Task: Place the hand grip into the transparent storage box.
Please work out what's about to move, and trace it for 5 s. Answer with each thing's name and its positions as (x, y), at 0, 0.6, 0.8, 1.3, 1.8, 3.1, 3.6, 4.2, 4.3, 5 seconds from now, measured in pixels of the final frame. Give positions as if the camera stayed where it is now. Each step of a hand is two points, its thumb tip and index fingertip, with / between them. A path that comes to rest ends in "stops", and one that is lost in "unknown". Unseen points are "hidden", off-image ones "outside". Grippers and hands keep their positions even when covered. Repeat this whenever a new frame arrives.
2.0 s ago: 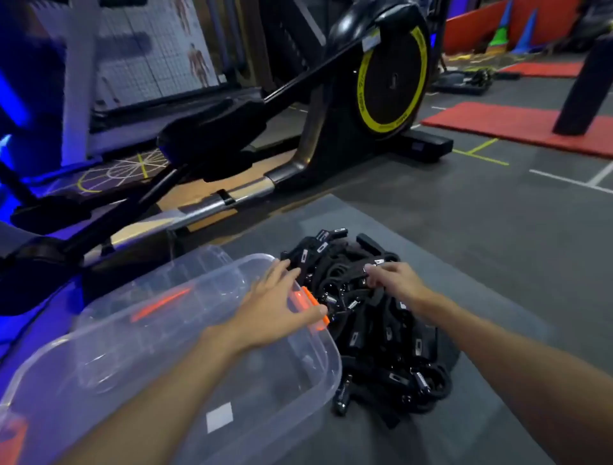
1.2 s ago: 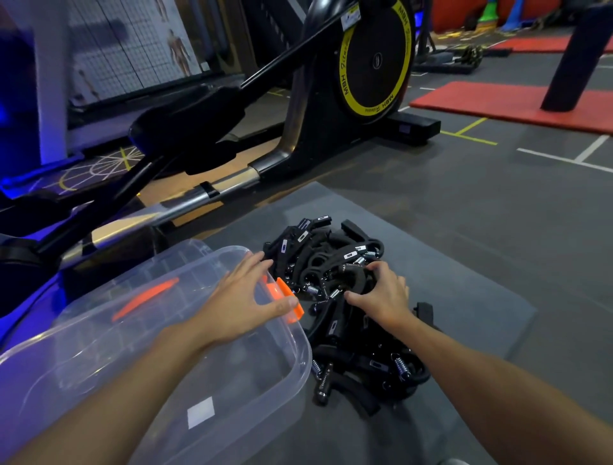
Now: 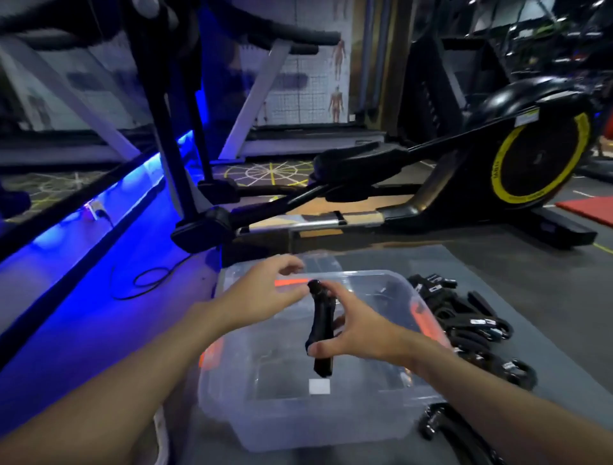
black hand grip: (322, 326) (255, 372) (246, 377) (246, 378) (250, 374) stops
black hand grip: hidden hidden hidden hidden hidden (513, 379) (495, 300) (307, 305) (294, 321) (268, 363)
left hand: (307, 288)/(305, 270) (245, 312)/(231, 285) (240, 316)/(232, 286) (242, 319)/(234, 286) (327, 295)/(328, 276) (471, 393)/(473, 354) (413, 316)/(415, 289) (293, 289)/(290, 274) (290, 299)/(288, 279) (243, 326)/(236, 301)
right hand: (308, 348)/(310, 285) (263, 375)/(264, 343) (246, 389)/(241, 350) (241, 398)/(245, 339) (329, 302)/(331, 282) (500, 378)/(505, 360) (487, 314)/(497, 293) (315, 340)/(323, 299) (293, 350)/(299, 285) (260, 383)/(262, 335)

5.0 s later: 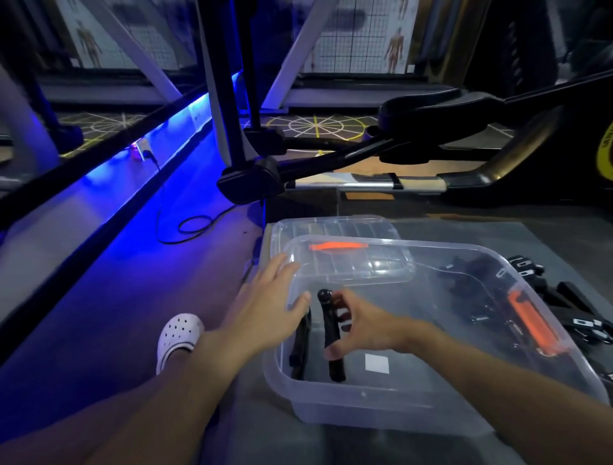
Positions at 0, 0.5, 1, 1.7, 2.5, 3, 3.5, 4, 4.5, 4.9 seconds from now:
black hand grip: (331, 336) (314, 343) (312, 342) (312, 342) (317, 336) stops
black hand grip: hidden hidden hidden hidden outside outside outside outside outside (447, 312)
left hand: (309, 292)/(298, 261) (302, 285)/(299, 261) (300, 285)/(301, 263) (307, 284)/(304, 260) outside/(590, 322) outside/(589, 336) outside/(602, 339) outside/(591, 331) (545, 282)/(554, 243) (422, 277)/(427, 252)
right hand: (324, 357)/(323, 302) (307, 359)/(311, 312) (302, 362)/(307, 307) (307, 357)/(313, 301) outside (607, 436)/outside (579, 412)/outside outside (568, 366)/(605, 252) (421, 363)/(426, 261)

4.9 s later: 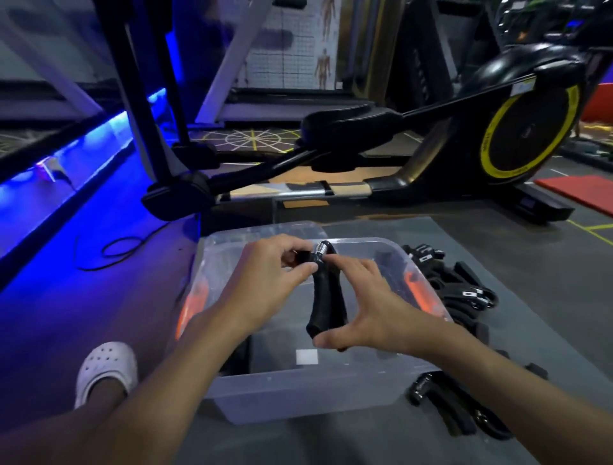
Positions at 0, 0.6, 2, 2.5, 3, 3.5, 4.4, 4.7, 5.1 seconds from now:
black hand grip: (327, 292) (272, 332) hidden (257, 344) stops
black hand grip: (470, 342) (470, 342) (470, 342) (470, 342) (461, 341) (466, 338) (370, 283) (314, 302) (274, 328)
left hand: (315, 267)/(319, 246) (237, 296)/(235, 274) (344, 267)/(339, 243) (466, 336)/(452, 299) (466, 339)/(458, 296) (452, 329)/(452, 295) (336, 266)/(336, 238) (300, 274)/(303, 264) (278, 304)/(281, 293)
right hand: (313, 340)/(317, 253) (266, 354)/(264, 305) (355, 253)/(353, 245) (478, 346)/(483, 328) (443, 365)/(449, 314) (448, 362)/(458, 319) (378, 343)/(388, 280) (323, 348)/(325, 280) (324, 319)/(324, 298)

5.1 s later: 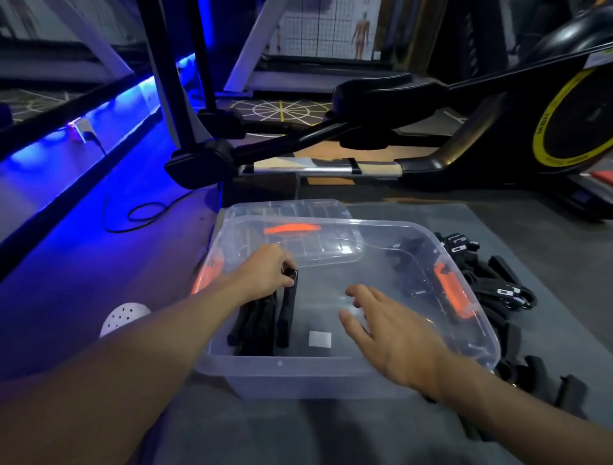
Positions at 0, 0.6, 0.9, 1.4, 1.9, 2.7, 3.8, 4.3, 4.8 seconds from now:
black hand grip: (286, 309) (279, 321) (280, 321) (288, 317) stops
black hand grip: hidden hidden hidden hidden (555, 403) (544, 405) (599, 310) (495, 252) (311, 301)
left hand: (293, 283)/(296, 272) (277, 294)/(278, 287) (276, 292)/(278, 285) (350, 262)/(351, 246) (504, 322)/(489, 307) (493, 323)/(478, 312) (539, 297)/(519, 289) (457, 228)/(450, 232) (305, 279)/(308, 271)
right hand: (341, 305)/(343, 283) (344, 304)/(346, 286) (345, 304)/(347, 286) (384, 290)/(381, 282) (556, 371)/(561, 365) (521, 372)/(554, 348) (597, 269)/outside (516, 229)/(552, 214) (366, 316)/(367, 292)

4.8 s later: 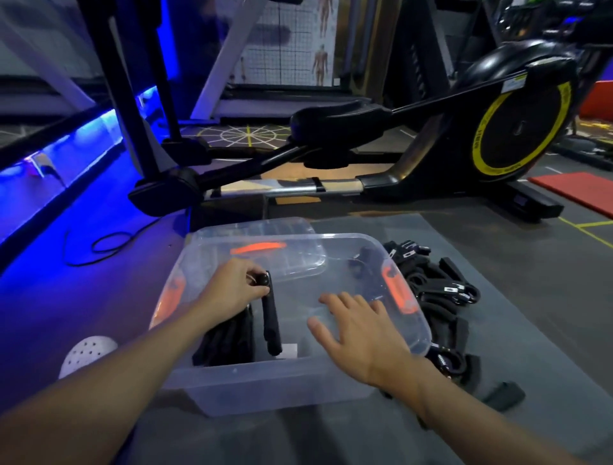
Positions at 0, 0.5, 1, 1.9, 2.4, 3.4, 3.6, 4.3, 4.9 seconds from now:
black hand grip: (270, 313) (257, 330) (257, 334) (265, 322) stops
black hand grip: (424, 390) (424, 390) (424, 390) (424, 390) (430, 392) (480, 376) (500, 344) (403, 256) (277, 312)
left hand: (265, 293)/(267, 285) (258, 310)/(257, 302) (252, 313)/(252, 307) (384, 292)/(386, 284) (435, 324)/(424, 313) (431, 321)/(427, 313) (443, 325)/(435, 313) (380, 248)/(373, 227) (273, 291)/(272, 289)
right hand: (313, 319)/(319, 299) (313, 319)/(321, 307) (313, 320)/(321, 311) (430, 292)/(421, 295) (453, 392)/(462, 379) (507, 383)/(517, 388) (541, 355)/(551, 353) (431, 269)/(433, 277) (324, 303)/(335, 320)

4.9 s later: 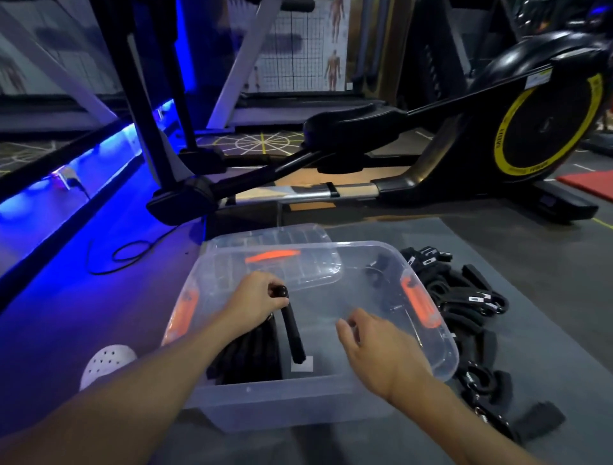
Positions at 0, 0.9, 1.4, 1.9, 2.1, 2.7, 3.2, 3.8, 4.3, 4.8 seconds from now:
black hand grip: (290, 324) (285, 345) (293, 335) stops
black hand grip: (512, 425) (512, 425) (512, 425) (514, 426) (509, 424) (521, 427) (562, 324) (490, 261) (434, 250) (388, 265)
left hand: (286, 302)/(285, 300) (279, 317)/(279, 302) (442, 290)/(446, 281) (468, 327)/(460, 311) (466, 326)/(462, 313) (462, 326)/(462, 318) (506, 283)/(491, 271) (478, 235)/(476, 225) (381, 239)/(376, 218) (349, 241)/(348, 243)
right hand: (339, 317)/(351, 335) (345, 316)/(359, 345) (492, 307)/(482, 315) (502, 427)/(509, 411) (500, 435)/(504, 402) (501, 426)/(550, 389) (526, 345)/(610, 293) (479, 274)/(517, 224) (447, 276)/(464, 270) (404, 292)/(422, 289)

